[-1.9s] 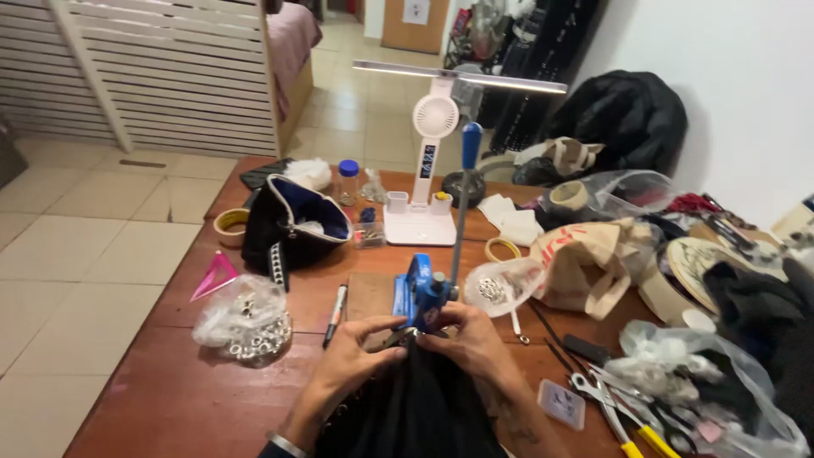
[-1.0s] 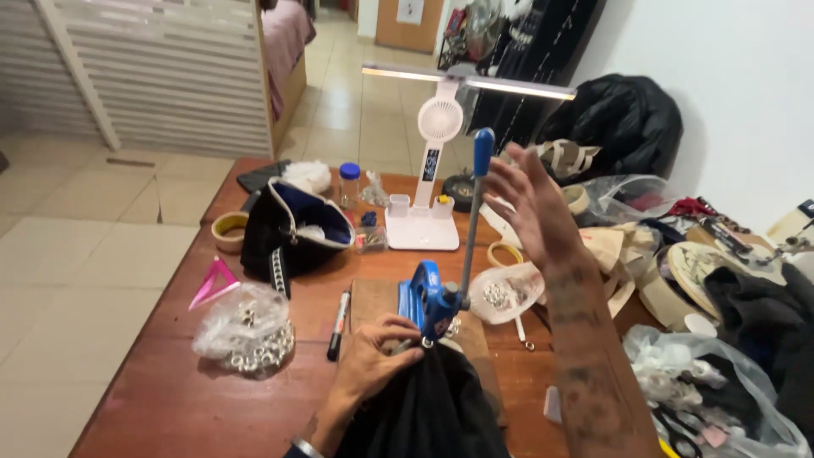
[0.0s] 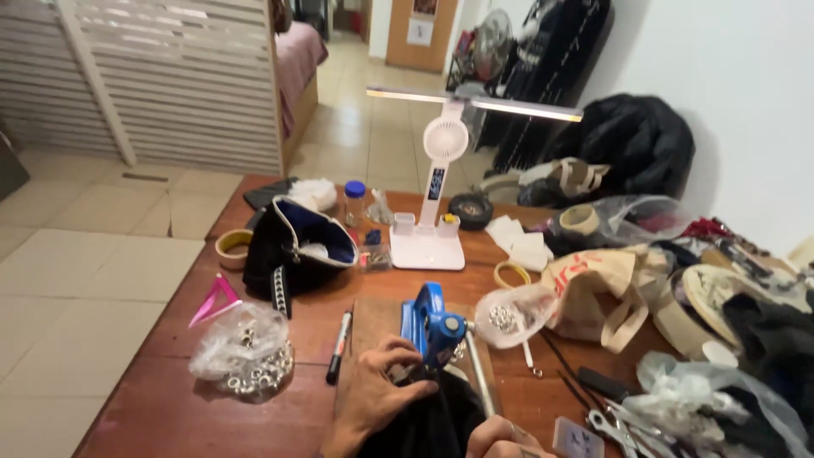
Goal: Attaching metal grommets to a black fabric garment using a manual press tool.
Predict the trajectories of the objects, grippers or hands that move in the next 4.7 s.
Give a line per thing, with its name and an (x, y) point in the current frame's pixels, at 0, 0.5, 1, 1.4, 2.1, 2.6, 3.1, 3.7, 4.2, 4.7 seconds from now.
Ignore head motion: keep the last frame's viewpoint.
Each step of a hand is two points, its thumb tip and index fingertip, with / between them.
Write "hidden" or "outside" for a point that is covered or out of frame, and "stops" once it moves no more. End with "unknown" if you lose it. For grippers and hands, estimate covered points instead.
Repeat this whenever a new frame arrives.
black fabric garment: (432, 420) (423, 448) outside outside outside outside outside outside outside outside
press lever with blue grip: (485, 394) (488, 420) (487, 217) (485, 229) stops
silver metal grommet: (537, 373) (537, 373) (537, 373) (537, 373) (537, 373) (537, 370) (434, 376) (435, 379) hidden hidden
left hand: (431, 392)/(425, 370) (433, 376)/(427, 354) (436, 385)/(421, 335) (427, 357)/(424, 363) outside (404, 449)/(400, 448) (412, 453)/(401, 447) (413, 430)/(415, 429) (405, 366)/(408, 368) (410, 371)/(408, 377)
right hand: (481, 456)/outside (494, 425)/(503, 422) (515, 154)/(508, 142) (458, 360)/(455, 367) (533, 429)/(532, 421) (536, 379)/(532, 367) (442, 382)/(444, 366) (453, 427)/(451, 432) (446, 361)/(449, 374) (440, 365)/(446, 373)

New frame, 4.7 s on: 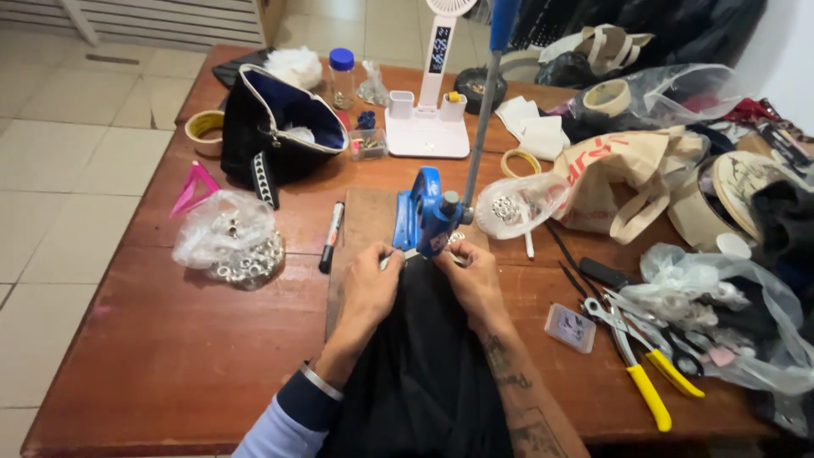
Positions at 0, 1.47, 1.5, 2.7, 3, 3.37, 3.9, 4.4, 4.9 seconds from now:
black fabric garment: (420, 363) (427, 340) (427, 339) (412, 359) (412, 360) (412, 362) (414, 354) (415, 359) (411, 352)
press lever with blue grip: (487, 99) (487, 99) (487, 99) (487, 99) (487, 99) (487, 99) (487, 99) (487, 99) (495, 118)
left hand: (400, 251)/(399, 258) (429, 264)/(426, 246) (430, 265)/(427, 246) (423, 269)/(423, 247) (422, 270)/(422, 246) (422, 273)/(421, 242) (418, 268)/(419, 242) (420, 269)/(422, 243) (418, 270)/(419, 251)
right hand: (431, 247)/(437, 255) (472, 246)/(492, 239) (472, 244)/(492, 238) (423, 260)/(426, 252) (422, 259)/(424, 253) (418, 262)/(422, 252) (419, 258)/(422, 252) (444, 258)/(446, 221) outside/(517, 29)

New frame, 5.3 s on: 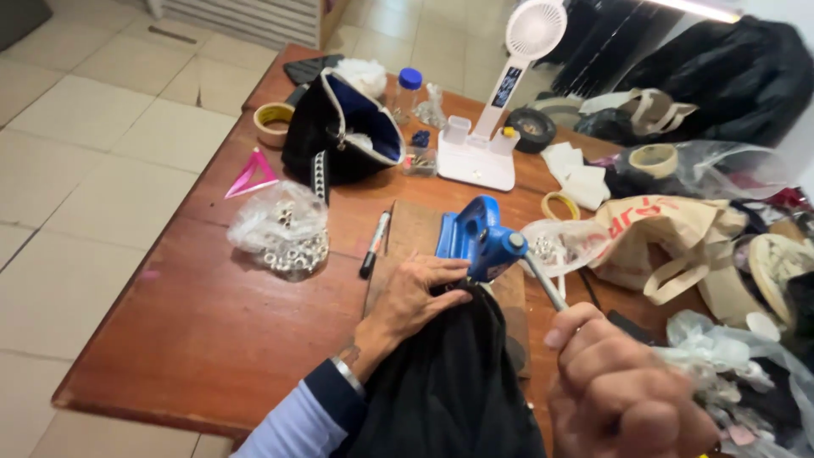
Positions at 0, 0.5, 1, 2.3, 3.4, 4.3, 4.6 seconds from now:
black fabric garment: (452, 379) (452, 367) (456, 378) outside (482, 395) (445, 409) (452, 395)
press lever with blue grip: (566, 312) (536, 365) (625, 170) (575, 143) stops
silver metal grommet: hidden hidden hidden (462, 427) (428, 339) (419, 347) hidden
left hand: (464, 292)/(471, 273) (465, 298)/(470, 278) (465, 299)/(477, 273) (438, 408)/(440, 407) (417, 328)/(417, 316) (409, 333)/(403, 321) (403, 334)/(397, 310)
right hand: (639, 393)/(584, 422) (518, 407)/(517, 422) (707, 73)/(673, 93) (645, 432)/(639, 429) (562, 253)/(561, 237) (321, 248)/(300, 235) (291, 226)/(282, 225)

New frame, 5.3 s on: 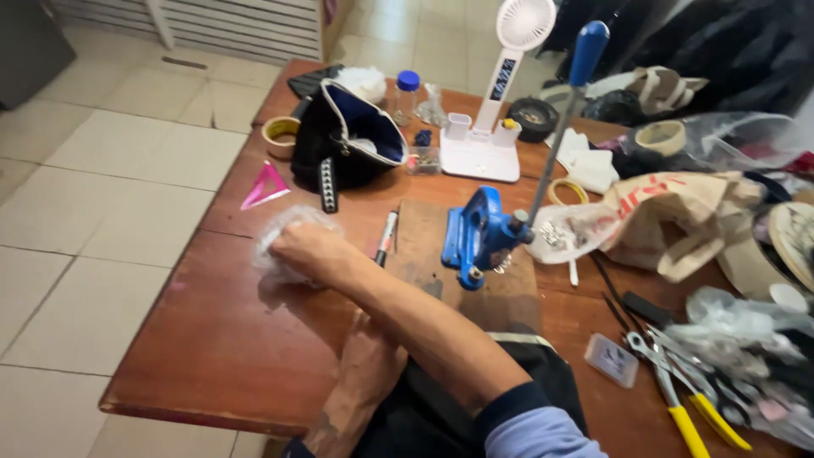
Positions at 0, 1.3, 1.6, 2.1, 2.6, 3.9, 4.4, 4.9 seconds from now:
black fabric garment: (464, 401) (473, 408) (482, 406) (485, 408) (473, 405) (455, 379) (459, 369) (466, 373)
silver metal grommet: hidden hidden (579, 301) (569, 302) (548, 286) hidden hidden hidden
left hand: (407, 337)/(404, 312) (419, 331)/(418, 323) (423, 334)/(424, 320) (420, 331)/(422, 320) (422, 333)/(423, 323) (450, 281)/(449, 282) (456, 261)/(455, 261) (465, 275)/(475, 256)
right hand: (286, 254)/(294, 250) (553, 305)/(556, 289) (597, 289)/(599, 278) (573, 304)/(576, 293) (550, 296)/(552, 279) (489, 286)/(487, 288) (483, 266)/(488, 270) (479, 273)/(484, 276)

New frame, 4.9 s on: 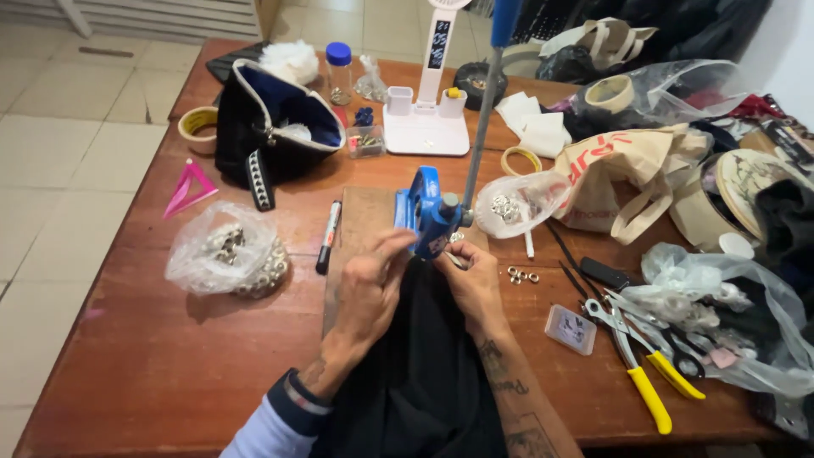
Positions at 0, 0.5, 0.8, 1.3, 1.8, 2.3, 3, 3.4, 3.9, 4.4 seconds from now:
black fabric garment: (420, 363) (431, 353) (433, 347) (431, 349) (433, 353) (424, 353) (411, 364) (413, 369) (419, 370) (424, 361)
thin silver washer: hidden hidden (466, 243) (466, 243) (485, 246) (457, 239) hidden hidden hidden hidden
left hand: (408, 263)/(416, 241) (428, 275)/(423, 251) (430, 273)/(426, 249) (428, 274)/(424, 249) (429, 273)/(425, 249) (428, 273)/(425, 249) (425, 280)/(423, 254) stops
right hand: (429, 257)/(435, 260) (481, 243)/(486, 234) (456, 248)/(471, 241) (482, 255)/(492, 252) (482, 255)/(488, 254) (473, 247)/(474, 242) (424, 267)/(421, 262) (413, 272)/(416, 258) (416, 283)/(423, 264) (542, 68)/(516, 57)

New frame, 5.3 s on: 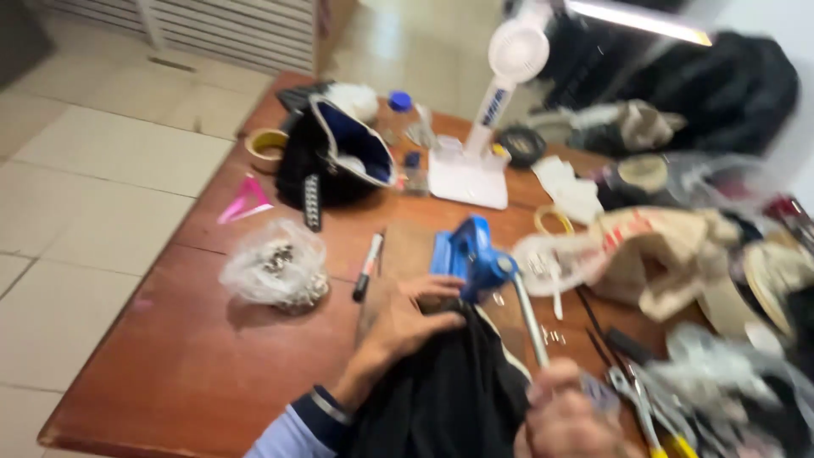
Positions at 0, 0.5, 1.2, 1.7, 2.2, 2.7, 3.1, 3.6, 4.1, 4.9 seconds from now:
black fabric garment: (445, 388) (434, 384) (456, 398) (441, 394) (444, 411) (471, 440) (451, 434) (451, 428) (447, 418) (428, 431)
press lever with blue grip: (538, 350) (525, 368) (566, 161) stops
silver metal grommet: hidden hidden hidden (440, 300) hidden hidden hidden (397, 343) (397, 343) hidden
silver metal grommet: (467, 299) (467, 299) (467, 299) (459, 292) (438, 323) (436, 374) (413, 349) (418, 343) (418, 343) (406, 350)
left hand: (454, 312)/(457, 292) (454, 313)/(459, 292) (460, 316)/(466, 293) (441, 285)/(434, 284) (437, 290)/(430, 298) (430, 349)/(428, 355) (399, 322)/(388, 332) (375, 317)/(379, 310) (363, 342)/(366, 324) (392, 341)/(401, 323)
right hand: (518, 405)/(533, 432) (505, 417)/(513, 455) (632, 82)/(581, 80) (484, 297)/(482, 303) (472, 303)/(470, 302) (564, 376)/(561, 381) (522, 360)/(531, 348) (595, 348)/(600, 334) (564, 331)/(564, 322) (457, 299)/(463, 289)

